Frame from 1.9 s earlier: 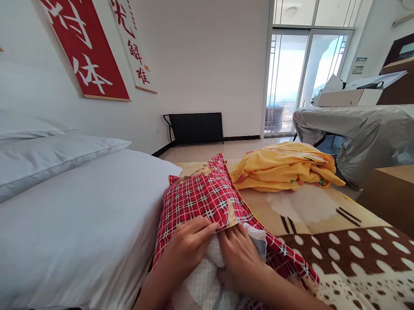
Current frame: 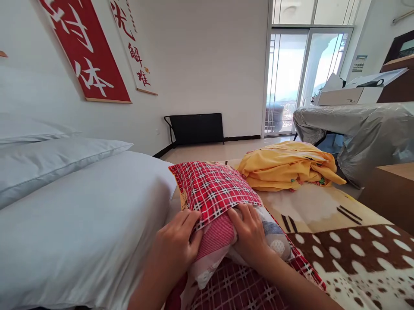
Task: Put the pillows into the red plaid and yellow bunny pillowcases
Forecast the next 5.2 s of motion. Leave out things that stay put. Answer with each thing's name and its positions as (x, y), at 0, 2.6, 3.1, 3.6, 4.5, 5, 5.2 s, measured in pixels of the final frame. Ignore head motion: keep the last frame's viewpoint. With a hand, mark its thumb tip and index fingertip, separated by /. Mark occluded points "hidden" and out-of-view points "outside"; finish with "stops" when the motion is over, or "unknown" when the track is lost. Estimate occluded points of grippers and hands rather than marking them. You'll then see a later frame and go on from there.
red plaid pillowcase: (217, 198) (216, 214) (221, 221) (215, 211) (206, 203) (207, 213) (212, 208)
patchwork patterned pillow: (221, 234) (242, 235) (264, 236) (246, 237) (213, 240) (176, 273) (175, 256)
left hand: (198, 226)/(202, 222) (216, 238)/(226, 235) (233, 256)/(242, 258) (205, 227)/(210, 230) (207, 215)/(214, 208) (232, 232)/(238, 229) (220, 225)/(230, 218)
right hand: (233, 226)/(225, 215) (211, 261)/(208, 256) (222, 248)/(213, 246) unknown

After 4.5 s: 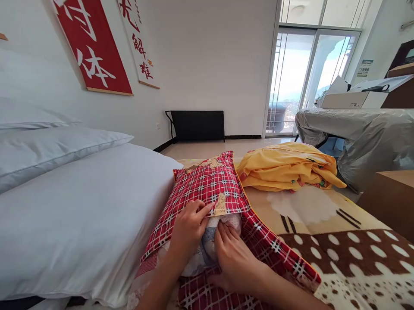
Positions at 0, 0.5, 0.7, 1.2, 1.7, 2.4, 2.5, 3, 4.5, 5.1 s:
red plaid pillowcase: (207, 200) (208, 210) (213, 204) (224, 233) (224, 238) (230, 238) (227, 241) (230, 214) (220, 211) (227, 243)
patchwork patterned pillow: (212, 237) (175, 266) (175, 250) (229, 214) (224, 212) (230, 209) (229, 211) (265, 220) (223, 229) (234, 219)
left hand: (207, 212)/(215, 205) (233, 229)/(239, 226) (221, 222)/(231, 216) (216, 235)/(215, 196) (191, 211)/(197, 194) (198, 208)/(200, 196) (200, 207)/(201, 204) (225, 229)/(227, 239) (251, 291)/(262, 276) (209, 264)/(209, 261)
right hand: (210, 279)/(212, 230) (228, 230)/(219, 223) (233, 224)/(225, 213) (253, 204)/(257, 205) (245, 223)/(251, 216) (229, 230)/(218, 206) (227, 234)/(216, 210) (220, 246)/(216, 231) (235, 231)/(219, 218) (260, 237)/(270, 238)

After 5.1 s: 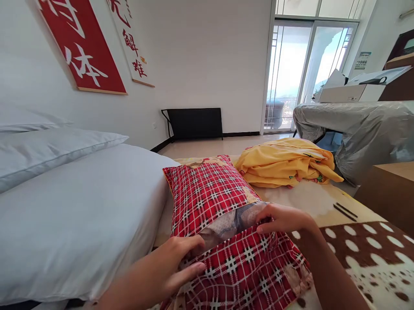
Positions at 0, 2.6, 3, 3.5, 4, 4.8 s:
red plaid pillowcase: (223, 241) (222, 228) (223, 231) (223, 227) (222, 222) (220, 220)
patchwork patterned pillow: (228, 224) (228, 224) (228, 224) (226, 212) (225, 202) hidden
left hand: (204, 263)/(206, 260) (179, 251)/(181, 248) (188, 224)/(185, 233) (199, 233)/(196, 233) (195, 209)/(187, 217) (188, 213)/(187, 219)
right hand: (256, 234)/(266, 235) (250, 209)/(248, 208) (247, 201)/(243, 201) (252, 202)/(251, 190) (254, 199)/(254, 200) (254, 200)/(252, 203)

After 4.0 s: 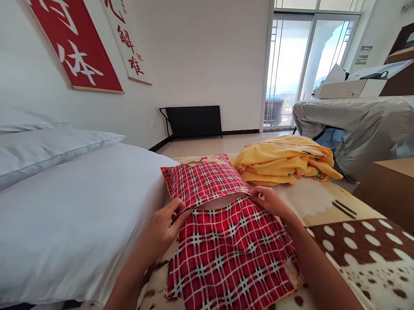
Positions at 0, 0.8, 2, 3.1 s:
red plaid pillowcase: (219, 222) (217, 219) (218, 223) (242, 229)
right hand: (252, 198)/(252, 199) (252, 199)/(250, 202) (256, 197)/(255, 200) (261, 134)/(259, 130)

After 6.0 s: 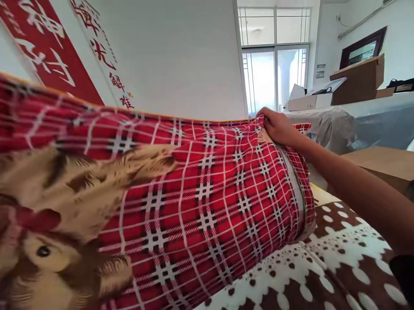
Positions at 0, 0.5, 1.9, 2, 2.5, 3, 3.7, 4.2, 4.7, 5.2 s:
red plaid pillowcase: (168, 202) (207, 240) (201, 221) (200, 221) (198, 225) stops
patchwork patterned pillow: (294, 185) (254, 223) (256, 248) stops
right hand: (263, 120)/(257, 120) (222, 177)/(219, 180) (242, 197)/(237, 198) (240, 199)/(238, 201) (241, 200)/(236, 201) (239, 200)/(236, 202) (238, 202)/(234, 201) (238, 200)/(236, 203) (239, 200)/(237, 204) (239, 195)/(237, 198)

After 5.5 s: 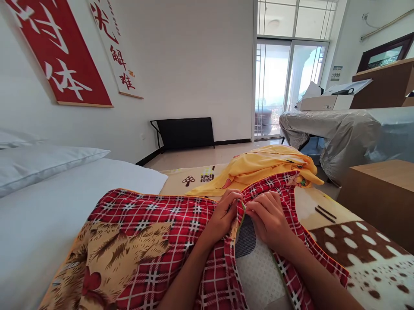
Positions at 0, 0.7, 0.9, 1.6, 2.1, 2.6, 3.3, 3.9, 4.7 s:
red plaid pillowcase: (189, 248) (192, 250) (196, 253) (202, 260) (199, 260) (199, 258) (205, 253) (193, 252) (197, 252)
left hand: (240, 201)/(247, 202) (241, 209)/(249, 208) (249, 222)/(260, 220) (254, 217)/(263, 220) (249, 211)/(257, 213) (240, 189)/(243, 193) (253, 199)/(252, 208) (255, 217)/(252, 208) (251, 208)/(260, 204)
right hand: (251, 209)/(248, 214) (256, 220)/(256, 226) (266, 234)/(267, 241) (274, 245)/(274, 254) (271, 244)/(272, 251) (261, 226)/(261, 235) (258, 201)/(256, 206) (251, 203)/(252, 207) (257, 206)/(257, 210)

